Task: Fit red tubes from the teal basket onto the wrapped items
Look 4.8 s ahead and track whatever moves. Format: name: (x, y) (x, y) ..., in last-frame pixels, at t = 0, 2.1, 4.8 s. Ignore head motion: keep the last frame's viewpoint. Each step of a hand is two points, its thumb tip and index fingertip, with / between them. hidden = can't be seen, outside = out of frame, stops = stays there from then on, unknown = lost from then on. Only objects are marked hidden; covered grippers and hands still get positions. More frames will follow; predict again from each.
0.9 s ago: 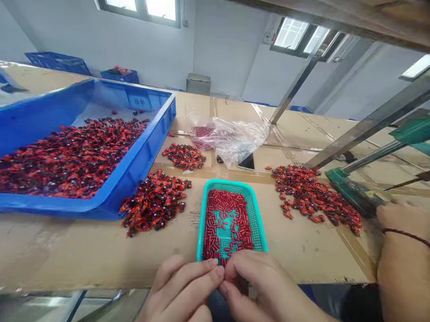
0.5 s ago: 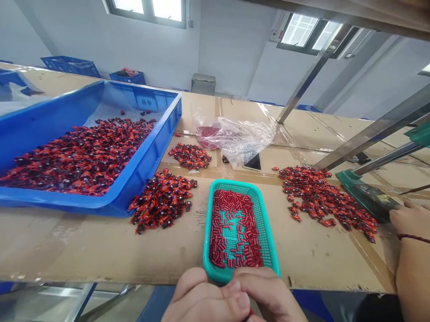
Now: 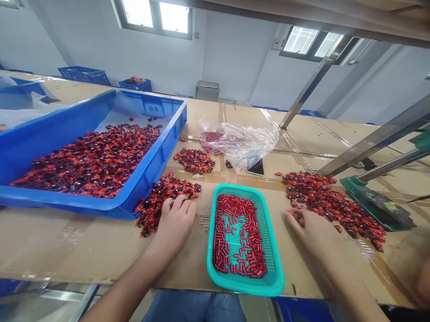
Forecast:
left hand: (191, 207)/(197, 211) (219, 266)/(221, 266) unknown
right hand: (289, 208)/(296, 220) (254, 270)/(244, 258) (240, 311)/(234, 293)

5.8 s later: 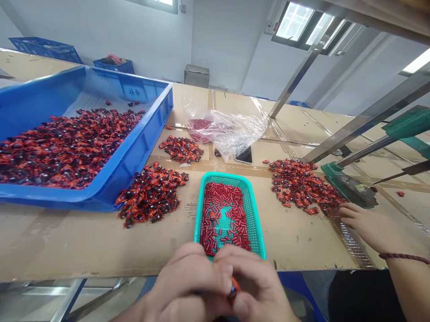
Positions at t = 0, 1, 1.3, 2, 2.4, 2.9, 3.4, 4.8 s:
red and black wrapped item: hidden hidden (205, 245) hidden hidden (223, 293) (245, 287) hidden
left hand: (219, 295)/(233, 298) (214, 228)/(218, 221) (209, 247)/(208, 239) (190, 287)/(208, 302) (198, 292)/(211, 308) (218, 279)/(225, 287) unknown
right hand: (236, 321)/(212, 289) (237, 226)/(236, 235) (230, 231)/(221, 228) (219, 274)/(230, 292) (234, 277)/(237, 296) (228, 306)/(220, 283) (248, 287)/(225, 278) (214, 261)/(214, 263)

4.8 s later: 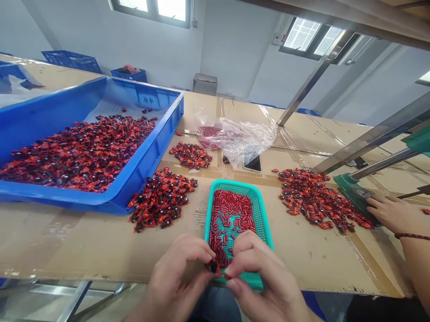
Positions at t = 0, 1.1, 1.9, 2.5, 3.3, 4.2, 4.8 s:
red and black wrapped item: (213, 266) (236, 288) (277, 208) stops
red and black wrapped item: hidden hidden hidden (199, 249) (218, 292) (237, 320) hidden
left hand: (214, 263)/(212, 264) (223, 277)/(232, 290) (185, 214)/(195, 210) (194, 244)/(200, 241) (216, 295)/(211, 290) unknown
right hand: (228, 273)/(229, 275) (231, 301)/(217, 292) (236, 238)/(234, 237) (230, 242)/(229, 252) outside/(236, 302) outside (270, 216)/(269, 211)

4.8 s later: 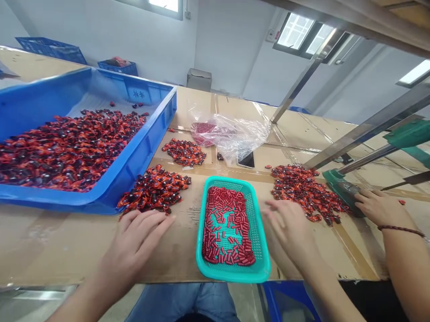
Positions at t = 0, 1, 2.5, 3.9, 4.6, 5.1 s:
left hand: (155, 234)/(175, 221) (182, 268)/(184, 270) (161, 213)/(179, 213) (197, 298)/(208, 308) (153, 224)/(162, 226) (152, 228)/(158, 221)
right hand: (262, 211)/(262, 206) (209, 276)/(206, 278) unknown

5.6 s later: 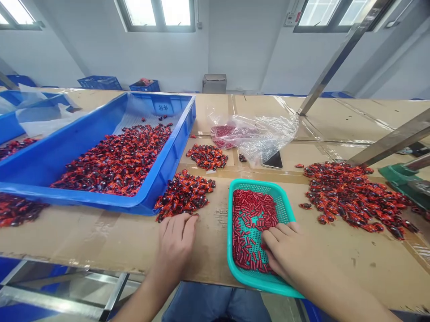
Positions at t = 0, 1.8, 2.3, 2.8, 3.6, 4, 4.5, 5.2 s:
red and black wrapped item: hidden (242, 281) (267, 294) (326, 214) hidden hidden hidden hidden
red and black wrapped item: hidden hidden hidden hidden (220, 254) (239, 273) hidden hidden
left hand: (192, 223)/(196, 218) (230, 286)/(235, 311) (238, 305)/(249, 290) (192, 218)/(192, 219) (217, 255)/(217, 250) (232, 270)/(233, 288) unknown
right hand: (270, 242)/(269, 248) (250, 288)/(251, 298) unknown

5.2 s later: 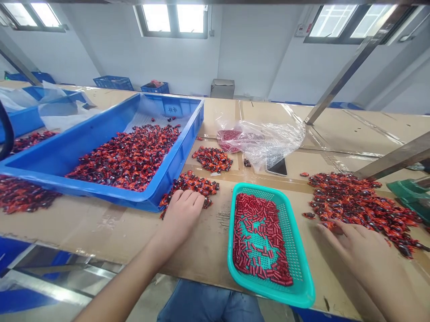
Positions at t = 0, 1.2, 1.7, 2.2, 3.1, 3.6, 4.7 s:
left hand: (198, 201)/(204, 205) (236, 277)/(226, 300) unknown

